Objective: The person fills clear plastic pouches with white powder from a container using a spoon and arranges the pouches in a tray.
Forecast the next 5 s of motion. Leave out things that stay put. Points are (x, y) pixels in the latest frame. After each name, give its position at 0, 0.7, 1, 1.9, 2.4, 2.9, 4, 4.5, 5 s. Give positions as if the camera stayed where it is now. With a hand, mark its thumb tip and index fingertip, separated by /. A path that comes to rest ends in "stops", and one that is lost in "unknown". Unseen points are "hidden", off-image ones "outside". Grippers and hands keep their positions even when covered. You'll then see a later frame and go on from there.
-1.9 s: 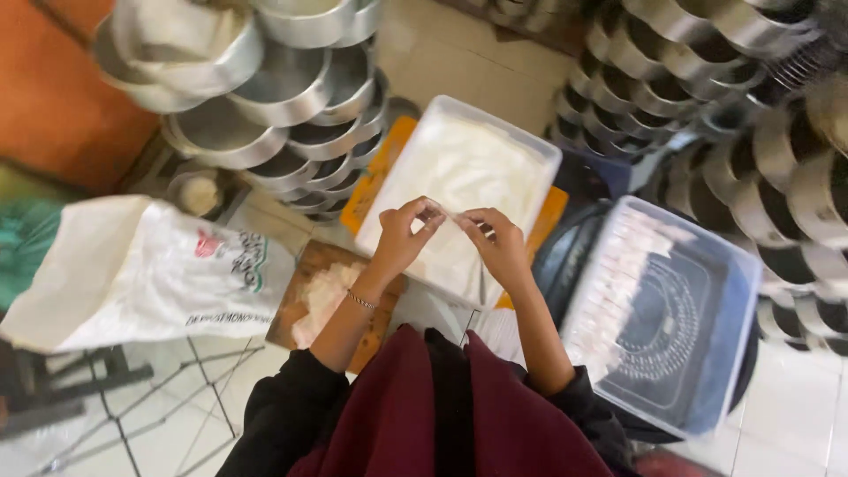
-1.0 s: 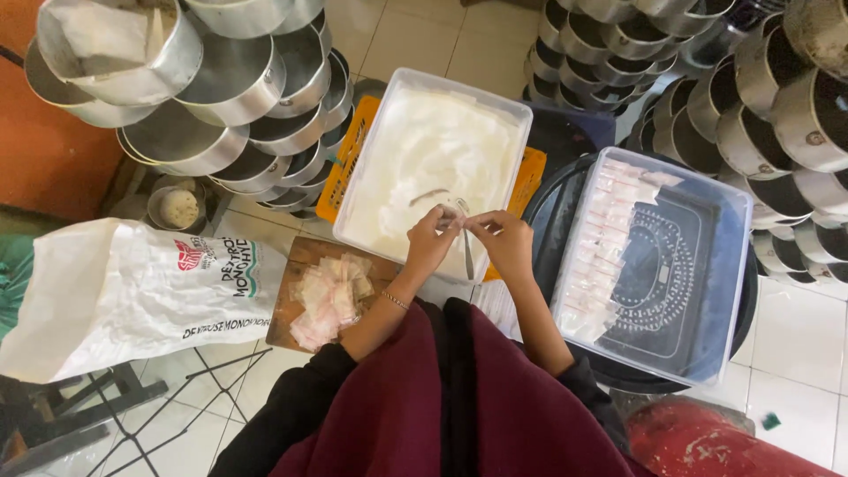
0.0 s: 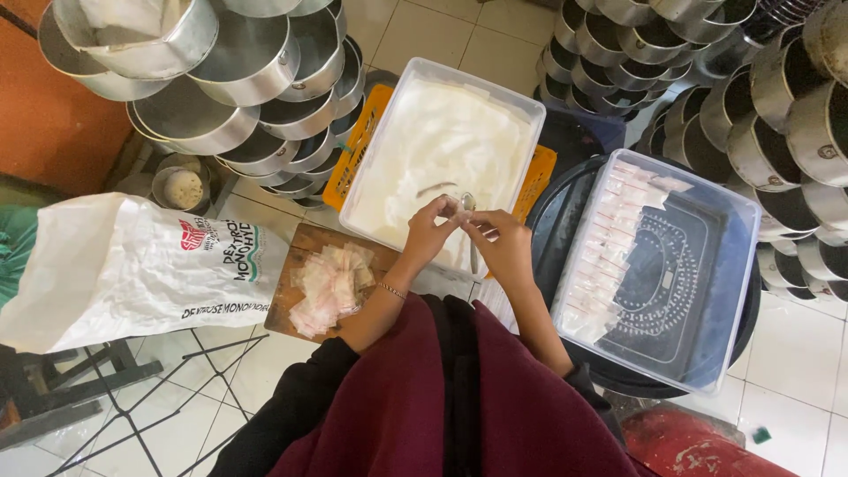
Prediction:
left hand: (466, 215)/(460, 213) (460, 218)/(460, 220) (460, 218)/(459, 221) (460, 219)/(454, 219) (458, 219)/(452, 219) (454, 215)/(449, 217) (450, 207)/(448, 209) stops

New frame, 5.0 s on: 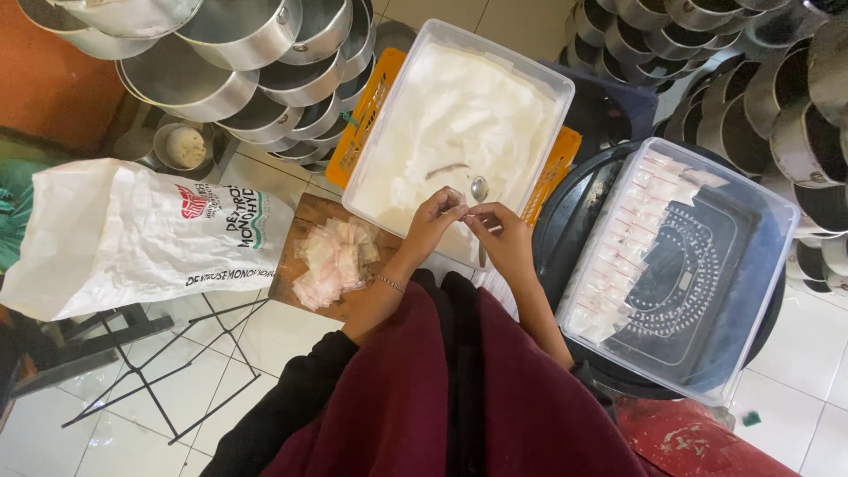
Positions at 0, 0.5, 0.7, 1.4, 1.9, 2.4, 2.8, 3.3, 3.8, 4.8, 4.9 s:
small clear plastic pouch: (465, 208) (466, 204) (470, 193) (469, 201) (466, 207) (470, 201) (470, 201) (453, 199) (409, 188) (393, 193) (394, 193)
metal spoon: (481, 223) (481, 223) (481, 223) (481, 223) (481, 223) (481, 223) (481, 223) (481, 223) (486, 205) (462, 209) (463, 209)
left hand: (461, 207)/(462, 207) (464, 204)/(463, 204) (464, 203)/(462, 205) (464, 204)/(463, 197) (462, 207)/(462, 206) (469, 225)/(479, 172) (476, 224)/(475, 192) (468, 213)/(462, 188) (429, 193)/(416, 175) (413, 198)/(403, 177) (414, 198)/(402, 176)
right hand: (469, 219)/(472, 212) (469, 215)/(474, 208) (471, 211)/(477, 206) (473, 210)/(478, 201) (478, 209)/(481, 204) (483, 208)/(489, 210) (484, 207)/(491, 208) (493, 221)/(505, 220) (499, 228)/(506, 230) (487, 193)/(472, 203) (491, 193)/(474, 203)

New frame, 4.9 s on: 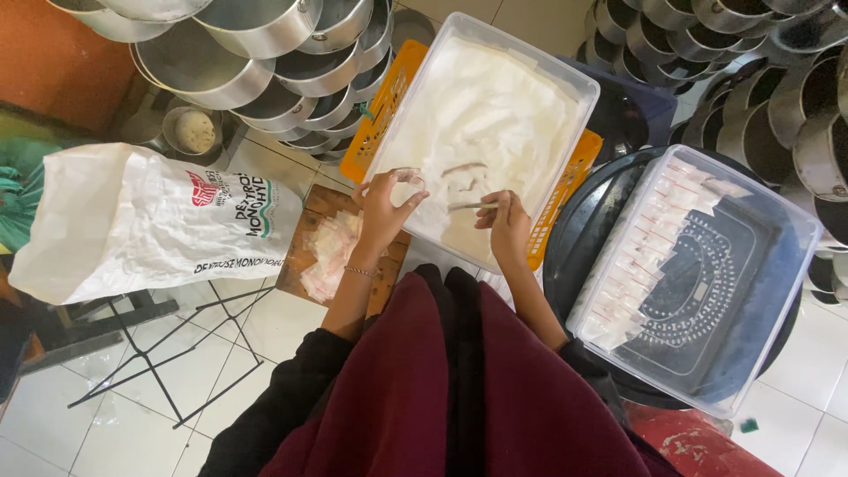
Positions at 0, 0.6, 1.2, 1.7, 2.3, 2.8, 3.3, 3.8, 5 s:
small clear plastic pouch: (407, 189) (426, 190) (448, 199) (454, 201) (472, 197) (466, 194) (438, 191) (429, 186) (441, 192)
metal spoon: (473, 205) (516, 195) (533, 196) (527, 195) (492, 191) (475, 195) (513, 183) (477, 215) (503, 193)
left hand: (427, 196)/(416, 173) (445, 200)/(436, 178) (464, 213)/(458, 188) (466, 217)/(465, 189) (486, 214)/(478, 178) (477, 206)/(470, 181) (448, 198)/(441, 174) (437, 199)/(431, 176) (450, 204)/(449, 182)
right hand: (506, 193)/(487, 202) (573, 182)/(548, 190) (600, 183)/(570, 191) (590, 171)/(562, 181) (501, 166)/(501, 174) (483, 177)/(493, 180) (557, 172)/(540, 178) (517, 202)/(499, 209) (571, 165)/(546, 177)

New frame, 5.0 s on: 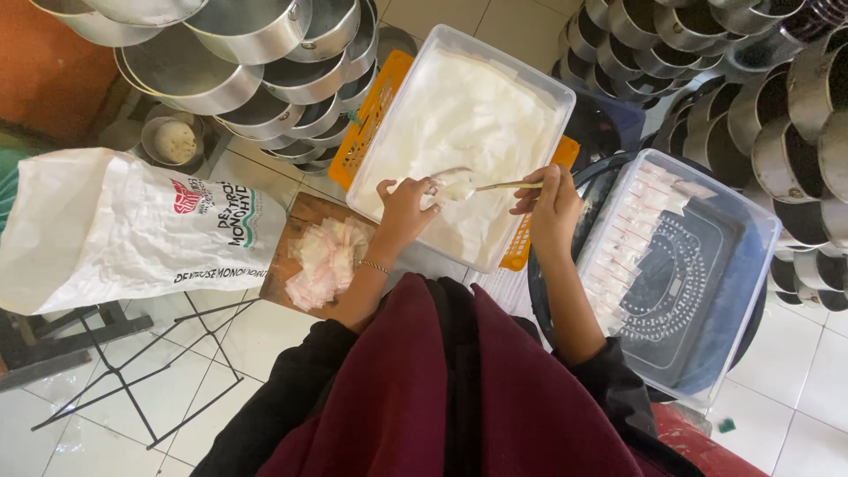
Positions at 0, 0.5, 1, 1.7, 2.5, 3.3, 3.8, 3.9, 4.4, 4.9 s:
small clear plastic pouch: (431, 196) (440, 198) (444, 196) (438, 197) (437, 197) (440, 204) (448, 207) (448, 207) (454, 202) (460, 198)
metal spoon: (496, 187) (476, 185) (455, 184) (446, 186) (505, 199) (480, 226) stops
left hand: (439, 207)/(439, 187) (446, 211)/(444, 186) (453, 213)/(448, 184) (445, 212)/(442, 184) (444, 212)/(441, 188) (447, 219)/(447, 195) (453, 219)/(450, 191) (452, 218)/(450, 191) (456, 215)/(455, 185) (461, 213)/(462, 185)
right hand: (556, 168)/(532, 180) (506, 155)/(497, 175) (464, 155)/(471, 166) (459, 155)/(466, 166) (557, 190)/(537, 195) (522, 239)/(538, 227) (452, 222)/(466, 214) (453, 224)/(466, 216) (462, 212)/(473, 211) (473, 207)/(481, 207)

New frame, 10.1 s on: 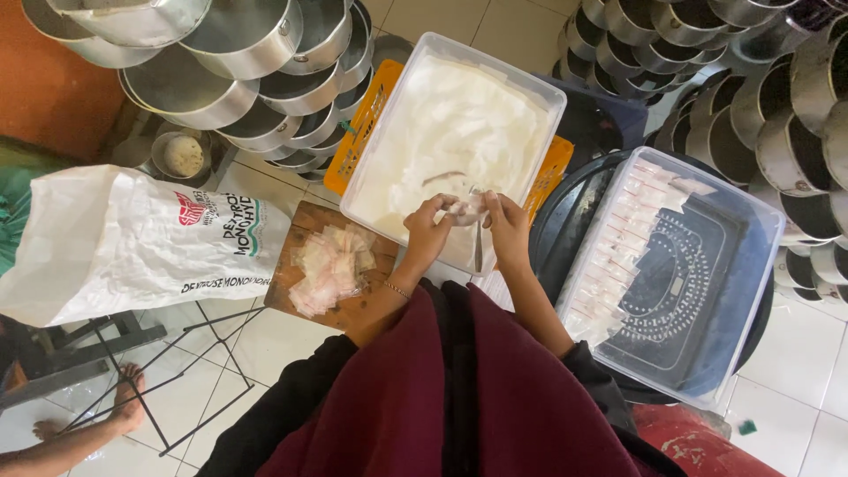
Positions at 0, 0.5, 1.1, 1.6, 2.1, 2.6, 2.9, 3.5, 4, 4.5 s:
small clear plastic pouch: (465, 209) (466, 209) (467, 208) (480, 210) (554, 232) (638, 252) (651, 229) (651, 197) (653, 200) hidden
left hand: (452, 212)/(455, 201) (457, 208)/(458, 202) (455, 205)/(457, 200) (476, 209)/(474, 203) (553, 230)/(550, 222) (633, 256)/(642, 246) (646, 232)/(652, 216) (631, 244)/(656, 211) (629, 242)/(649, 209) (623, 198)/(631, 167)
right hand: (487, 196)/(478, 203) (477, 210)/(477, 211) (483, 211)/(484, 211) (498, 214)/(499, 213) (560, 241)/(564, 241) (647, 266)/(650, 265) (666, 244)/(662, 245) (653, 204)/(652, 204) (666, 200)/(673, 198) (690, 141)/(690, 135)

